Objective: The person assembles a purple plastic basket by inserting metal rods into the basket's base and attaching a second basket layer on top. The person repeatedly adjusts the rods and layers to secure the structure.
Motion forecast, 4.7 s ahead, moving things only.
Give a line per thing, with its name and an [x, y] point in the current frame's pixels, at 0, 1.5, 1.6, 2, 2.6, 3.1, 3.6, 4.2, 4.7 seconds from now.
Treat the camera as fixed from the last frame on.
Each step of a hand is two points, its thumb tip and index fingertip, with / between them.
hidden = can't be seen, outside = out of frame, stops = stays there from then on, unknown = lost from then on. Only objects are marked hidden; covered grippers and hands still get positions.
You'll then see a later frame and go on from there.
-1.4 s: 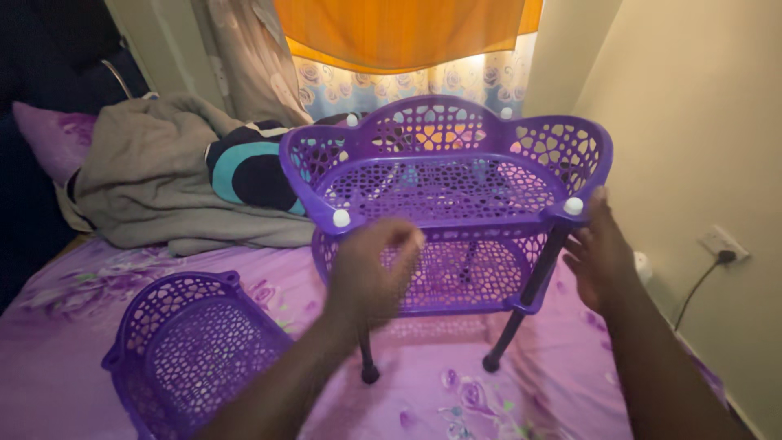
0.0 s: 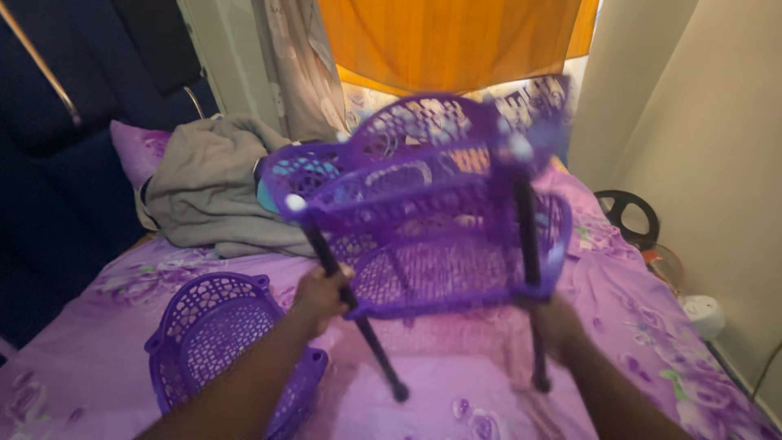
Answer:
purple two-tier basket rack: [422, 226] [425, 285] [426, 286] [420, 288] [414, 289] [422, 271] [397, 295] [380, 336] [384, 345]
short black metal rod: [324, 254] [378, 371] [379, 372] [367, 375] [360, 394] [405, 373] hidden hidden hidden
short black metal rod: [528, 232] [409, 235] [406, 235] [389, 244] [351, 269] [350, 288] [379, 370] hidden hidden
left hand: [349, 275]/[349, 276] [429, 233]/[445, 245] [426, 235]/[442, 244] [409, 243]/[423, 255] [373, 265]/[385, 283] [383, 283]/[383, 302] [385, 342]/[381, 354] [393, 247]/[406, 255] [390, 266]/[397, 274]
right hand: [516, 302]/[506, 298] [504, 307]/[534, 318] [500, 304]/[526, 317] [480, 307]/[505, 340] [538, 269]/[538, 283] [488, 238]/[516, 222] [456, 304]/[490, 256] [515, 312]/[527, 305] [495, 334]/[521, 358]

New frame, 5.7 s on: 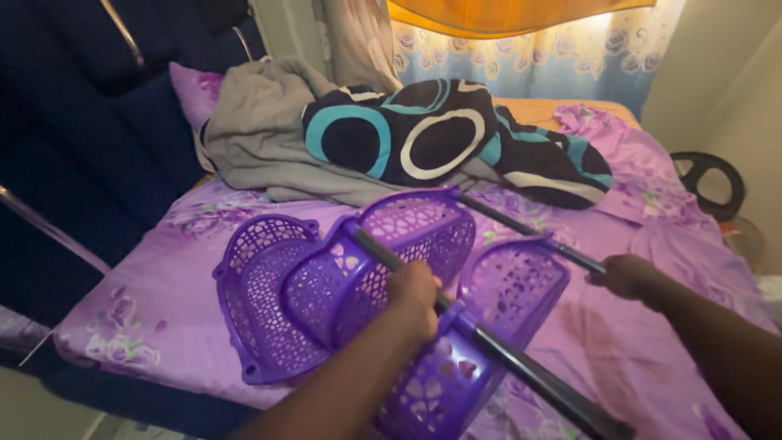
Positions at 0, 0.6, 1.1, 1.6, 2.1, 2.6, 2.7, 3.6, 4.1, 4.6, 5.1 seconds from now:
purple two-tier basket rack: [428, 299] [491, 228] [492, 257] [478, 265] [470, 276] [461, 272] [460, 272] [441, 292] [450, 314] [439, 326] [423, 329]
short black metal rod: [495, 215] [510, 196] [529, 174] [520, 181] [511, 190] [498, 189] [497, 188] [480, 198] [483, 219] [463, 236] [448, 248]
left hand: [430, 267]/[433, 270] [453, 301]/[451, 316] [454, 180]/[470, 193] [446, 197]/[458, 209] [425, 234]/[432, 248] [414, 270]/[422, 292] [420, 282]/[417, 310] [491, 239]/[491, 276] [477, 186]/[493, 204] [440, 202]/[456, 217] [442, 215]/[451, 230]
right hand: [591, 275]/[605, 272] [634, 216]/[661, 217] [587, 287]/[612, 285] [555, 306]/[576, 315] [634, 242]/[654, 264] [568, 250]/[583, 244] [562, 254]/[586, 245] [526, 307]/[544, 277] [543, 355]/[560, 305] [617, 308]/[644, 324] [607, 303]/[638, 354]

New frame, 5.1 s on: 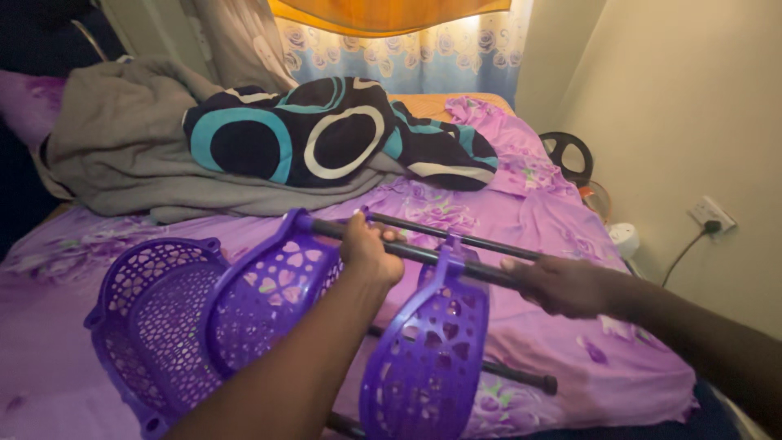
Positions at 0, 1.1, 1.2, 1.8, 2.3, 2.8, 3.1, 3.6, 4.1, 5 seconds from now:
purple two-tier basket rack: [360, 324] [413, 279] [413, 280] [405, 307] [396, 310] [388, 307] [393, 318] [389, 321] [408, 333] [473, 181]
short black metal rod: [373, 241] [390, 312] [391, 321] [381, 332] [370, 351] [336, 353] [341, 375] [338, 378] [380, 394] [454, 240]
short black metal rod: hidden [423, 163] [418, 165] [425, 200] [414, 213] [414, 211] [414, 229] [408, 226] [424, 231] [619, 110]
left hand: [363, 210]/[373, 223] [383, 295]/[394, 301] [381, 300]/[392, 307] [373, 319]/[384, 341] [409, 225]/[404, 213] [412, 220]/[406, 211] [410, 223]/[405, 223] [408, 222]/[406, 222] [354, 300]/[334, 289] [344, 207]/[270, 178]
right hand: [512, 262]/[541, 301] [467, 230]/[479, 245] [465, 234]/[477, 247] [462, 265]/[474, 278] [514, 229]/[522, 224] [494, 223]/[513, 232] [491, 231]/[512, 241] [483, 218]/[503, 241] [454, 321]/[513, 301] [510, 266]/[513, 262]

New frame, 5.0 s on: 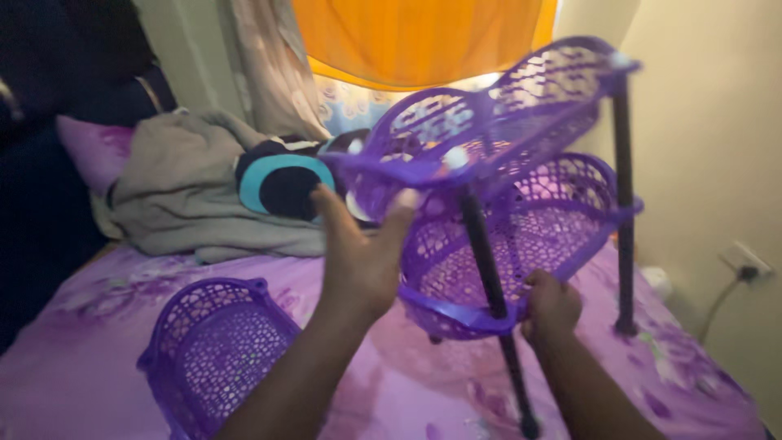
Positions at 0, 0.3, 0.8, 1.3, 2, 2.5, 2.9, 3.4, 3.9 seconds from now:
purple two-tier basket rack: [495, 202] [528, 183] [538, 194] [521, 217] [475, 239] [475, 238] [475, 238] [491, 240] [495, 241]
short black metal rod: [481, 251] [494, 221] [464, 226] [397, 243] [371, 280] [371, 275] [371, 275] [373, 265] [372, 273]
short black metal rod: [622, 141] [669, 197] [672, 193] [616, 285] [571, 291] [569, 292] [569, 292] [572, 292] [575, 301]
left hand: [416, 197]/[349, 179] [527, 244]/[475, 199] [429, 117]/[444, 146] [402, 146]/[424, 164] [357, 190]/[382, 201] [358, 181]/[331, 164] [489, 258]/[497, 217] [476, 246]/[486, 233] [480, 256]/[488, 240]
right hand: [534, 273]/[536, 272] [505, 267]/[507, 262] [506, 270]/[519, 260] [492, 298]/[483, 303] [494, 333]/[485, 338] [520, 389]/[511, 387] [548, 366]/[544, 359] [518, 347]/[520, 342] [517, 364]/[516, 352]

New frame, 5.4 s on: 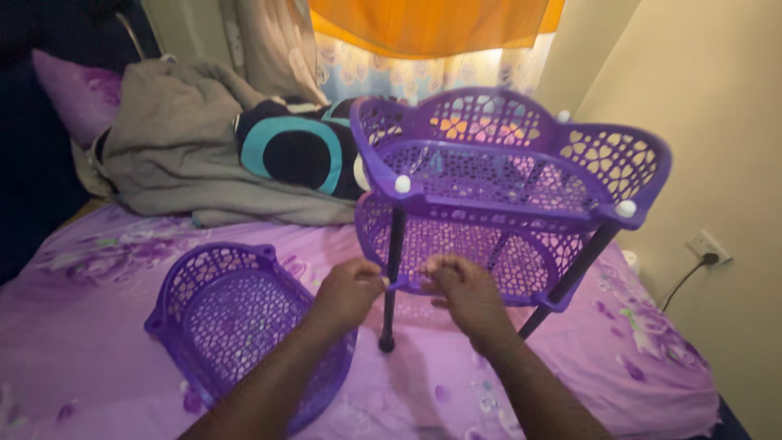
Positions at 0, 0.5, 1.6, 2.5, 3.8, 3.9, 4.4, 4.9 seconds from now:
purple two-tier basket rack: [495, 214] [498, 197] [499, 196] [503, 200] [487, 196] [487, 196] [448, 195] [454, 188]
short black metal rod: [396, 244] hidden [394, 221] [380, 221] hidden hidden [526, 129] [526, 129]
short black metal rod: [582, 264] [581, 257] [585, 246] [594, 244] [571, 259] [571, 259] [533, 264] [530, 256]
left hand: [385, 286]/[377, 274] [417, 214]/[391, 203] [414, 226]/[410, 235] [392, 218]/[375, 214] [483, 199]/[466, 198] [488, 199]/[473, 202] [589, 219]/[582, 176] [592, 212]/[602, 183]
right hand: [436, 272]/[431, 273] [369, 199]/[383, 143] [379, 199]/[390, 149] [394, 193]/[396, 161] [520, 178]/[510, 171] [586, 158]/[567, 164] [521, 274]/[511, 261] [515, 268]/[514, 261]

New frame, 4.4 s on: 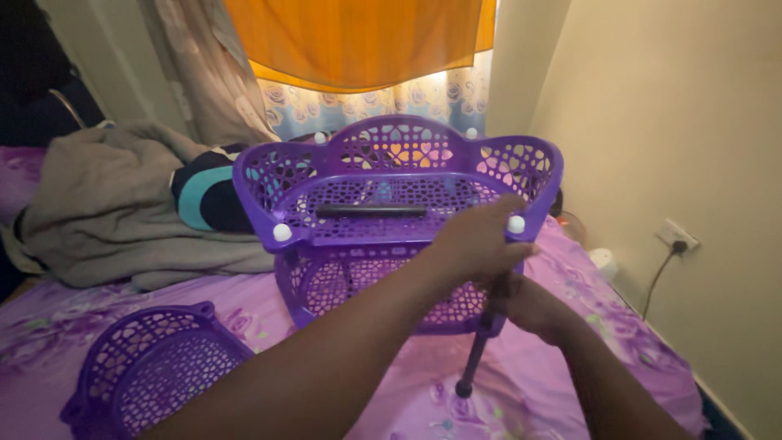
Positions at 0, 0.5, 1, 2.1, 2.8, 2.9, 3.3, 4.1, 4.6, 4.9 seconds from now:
short black metal rod: [497, 291] [493, 284] [492, 276] [491, 269] [497, 275] [497, 277] [496, 281] [518, 238] [385, 217] [391, 235]
left hand: [532, 246]/[522, 202] [535, 239]/[542, 208] [521, 237]/[523, 207] [516, 243]/[518, 214] [518, 245]/[522, 225] [522, 244]/[525, 224] [529, 240]/[532, 229] [456, 220]/[460, 235] [417, 365]/[410, 366] [411, 361]/[403, 365]
right hand: [486, 303]/[477, 290] [479, 297]/[479, 289] [481, 296]/[479, 290] [478, 266]/[471, 280] [481, 272]/[478, 290] [480, 275]/[477, 286] [479, 275]/[479, 277] [485, 234]/[494, 264] [398, 233]/[391, 208] [402, 248]/[396, 230]

